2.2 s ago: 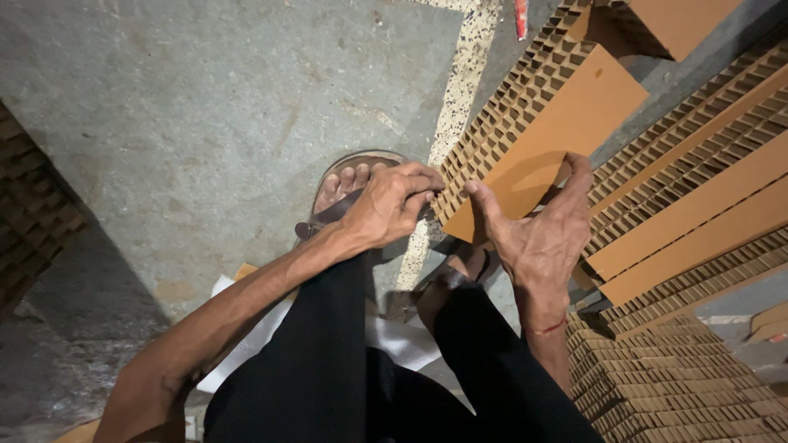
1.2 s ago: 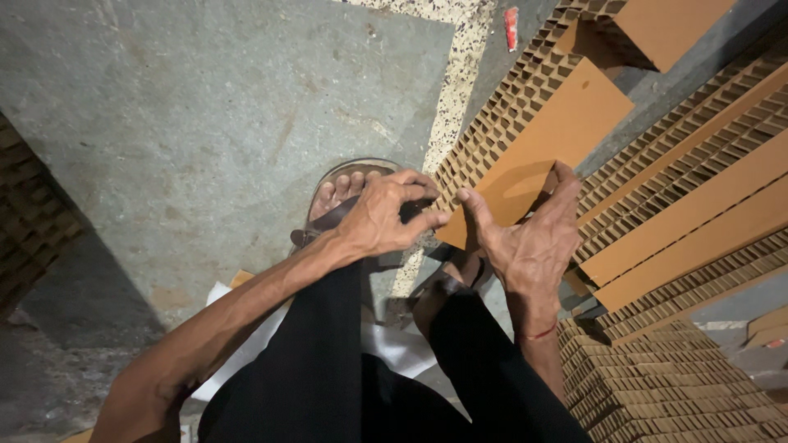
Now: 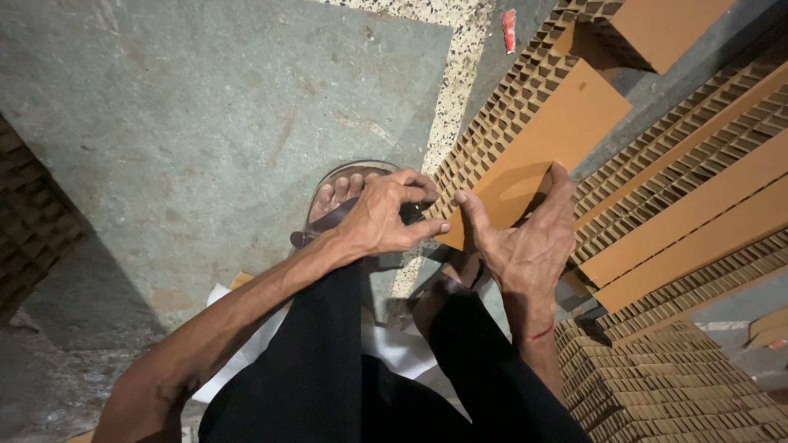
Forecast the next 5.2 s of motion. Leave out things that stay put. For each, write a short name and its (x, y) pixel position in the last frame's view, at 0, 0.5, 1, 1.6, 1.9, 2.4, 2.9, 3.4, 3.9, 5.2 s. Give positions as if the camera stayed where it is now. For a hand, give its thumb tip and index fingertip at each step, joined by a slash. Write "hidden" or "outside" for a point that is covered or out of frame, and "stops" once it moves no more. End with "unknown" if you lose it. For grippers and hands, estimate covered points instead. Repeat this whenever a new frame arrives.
notched honeycomb cardboard block: (560, 74) (558, 71) (556, 68) (555, 67) (556, 67) (555, 68) (555, 68) (566, 76) (604, 84) (618, 98)
left hand: (441, 231)/(431, 200) (441, 230)/(432, 200) (440, 230)/(431, 201) (438, 229)/(430, 200) (438, 228)/(430, 198) (437, 227)/(429, 197) (433, 225)/(421, 201) (435, 228)/(421, 190) (427, 203)/(407, 133) (535, 190)/(537, 137)
right hand: (460, 196)/(547, 161) (457, 196)/(546, 161) (457, 195)/(546, 160) (456, 194)/(546, 158) (456, 194)/(546, 158) (455, 195)/(543, 158) (452, 196)/(540, 162) (460, 199)/(551, 162) (535, 222)/(577, 179) (537, 232)/(591, 180)

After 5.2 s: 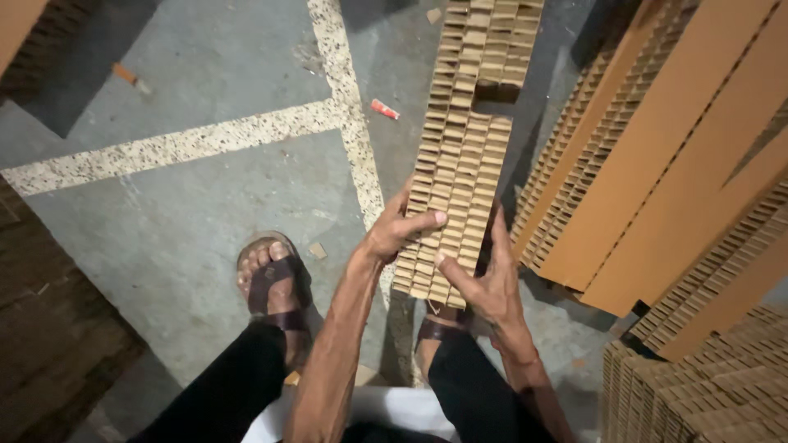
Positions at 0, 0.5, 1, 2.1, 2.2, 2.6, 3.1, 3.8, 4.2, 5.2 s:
notched honeycomb cardboard block: (472, 117) (471, 117) (475, 119) (445, 135) (439, 131) (430, 117) (442, 98) (419, 86) (412, 69) (414, 63)
left hand: (441, 218)/(442, 169) (440, 219)/(446, 172) (441, 217)/(445, 170) (423, 206)/(447, 178) (417, 201)/(448, 181) (408, 192)/(439, 170) (399, 199)/(426, 180) (403, 181)/(371, 157) (404, 178)/(369, 148) (402, 168)/(371, 141)
right hand: (441, 256)/(481, 193) (440, 256)/(492, 192) (441, 257)/(497, 194) (405, 293)/(436, 241) (410, 283)/(428, 241) (410, 273)/(434, 227) (409, 287)/(432, 238) (410, 252)/(459, 200) (418, 179)/(430, 153) (419, 171)/(434, 146)

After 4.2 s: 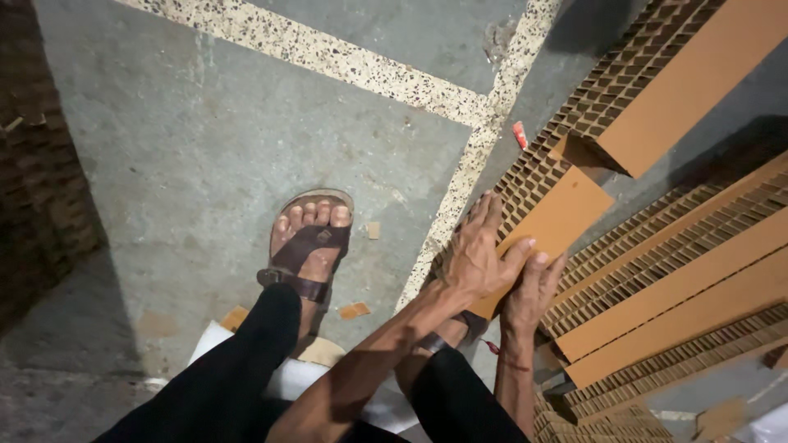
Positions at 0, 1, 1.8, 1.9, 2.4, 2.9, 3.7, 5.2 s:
notched honeycomb cardboard block: (576, 162) (578, 157) (572, 158) (574, 160) (578, 165) (560, 172) (558, 177) (545, 167)
left hand: (526, 245)/(489, 198) (529, 237)/(492, 192) (526, 241)/(490, 191) (527, 241)/(492, 192) (525, 240)/(493, 192) (524, 221)/(477, 159) (525, 214)/(518, 177) (595, 100)/(562, 82)
right hand: (543, 253)/(549, 230) (543, 245)/(551, 224) (539, 247)/(547, 223) (541, 248)/(549, 224) (541, 250)/(553, 227) (535, 249)/(569, 227) (526, 229)/(534, 210) (614, 123)/(621, 99)

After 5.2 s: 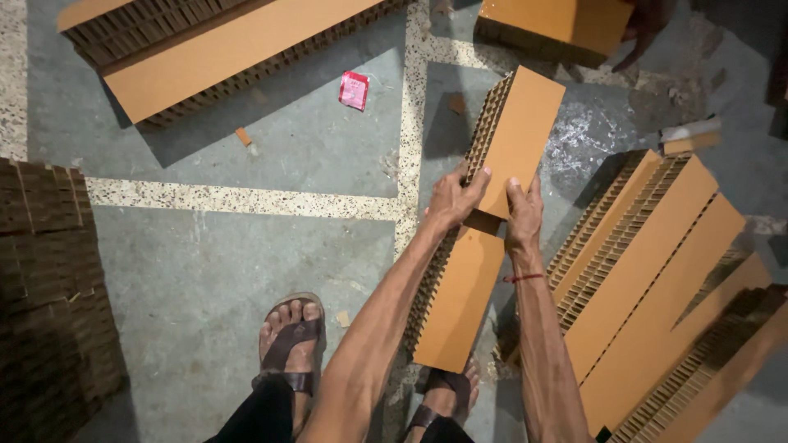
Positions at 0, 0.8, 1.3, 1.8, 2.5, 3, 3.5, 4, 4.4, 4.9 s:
left hand: (488, 170)/(472, 163) (489, 171)/(473, 165) (486, 172)/(468, 167) (484, 173)/(474, 181) (482, 174)/(470, 180) (483, 171)/(473, 169) (471, 170)/(469, 178) (477, 172)/(472, 180) (480, 174)/(473, 183) (431, 258)/(420, 265)
right hand: (514, 180)/(516, 163) (515, 180)/(518, 163) (512, 180)/(519, 160) (511, 182)/(516, 162) (510, 184)/(513, 167) (510, 181)/(509, 164) (551, 234)/(536, 217) (468, 311)/(496, 294) (465, 311)/(493, 296) (481, 372)/(503, 330)

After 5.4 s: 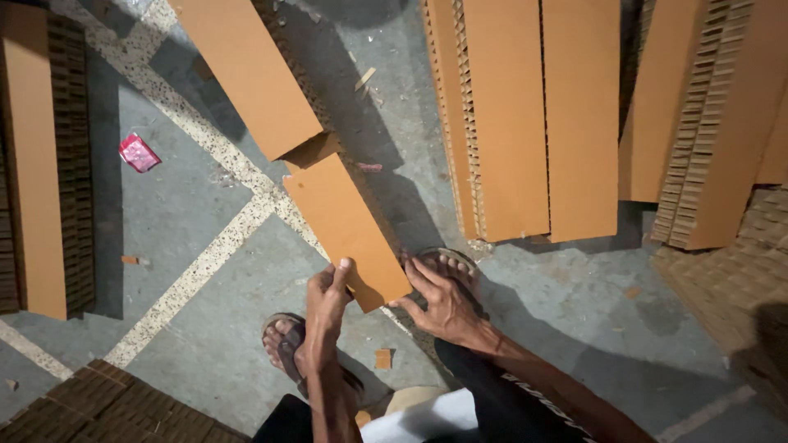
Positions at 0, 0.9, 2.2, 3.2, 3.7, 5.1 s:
notched honeycomb cardboard block: (310, 153) (323, 120) (271, 136) (256, 134) (249, 135) (197, 59)
left hand: (344, 259)/(356, 261) (322, 228)/(347, 234) (330, 248)/(346, 246) (332, 260)/(347, 246) (333, 261)/(347, 247) (237, 111)/(274, 92)
right hand: (397, 301)/(407, 255) (411, 267)/(410, 230) (395, 281)/(391, 266) (368, 279)/(390, 252) (365, 287)/(388, 245) (410, 261)/(406, 229)

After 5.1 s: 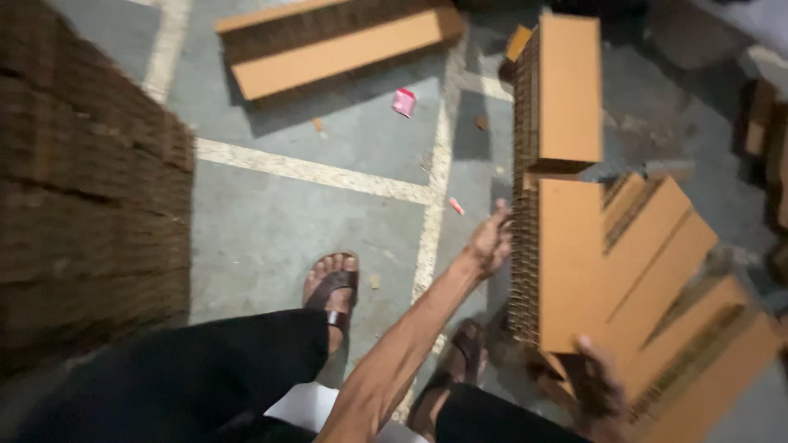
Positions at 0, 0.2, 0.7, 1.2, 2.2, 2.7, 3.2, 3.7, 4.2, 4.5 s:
notched honeycomb cardboard block: (560, 178) (587, 79) hidden hidden outside outside outside outside hidden hidden
left hand: (501, 203)/(521, 208) (494, 121)/(527, 124) unknown
right hand: (597, 354)/(579, 335) (639, 327)/(616, 303) (632, 18)/outside outside outside outside outside (109, 66)/(170, 18) (555, 259)/(577, 237) (561, 308)/(617, 307)

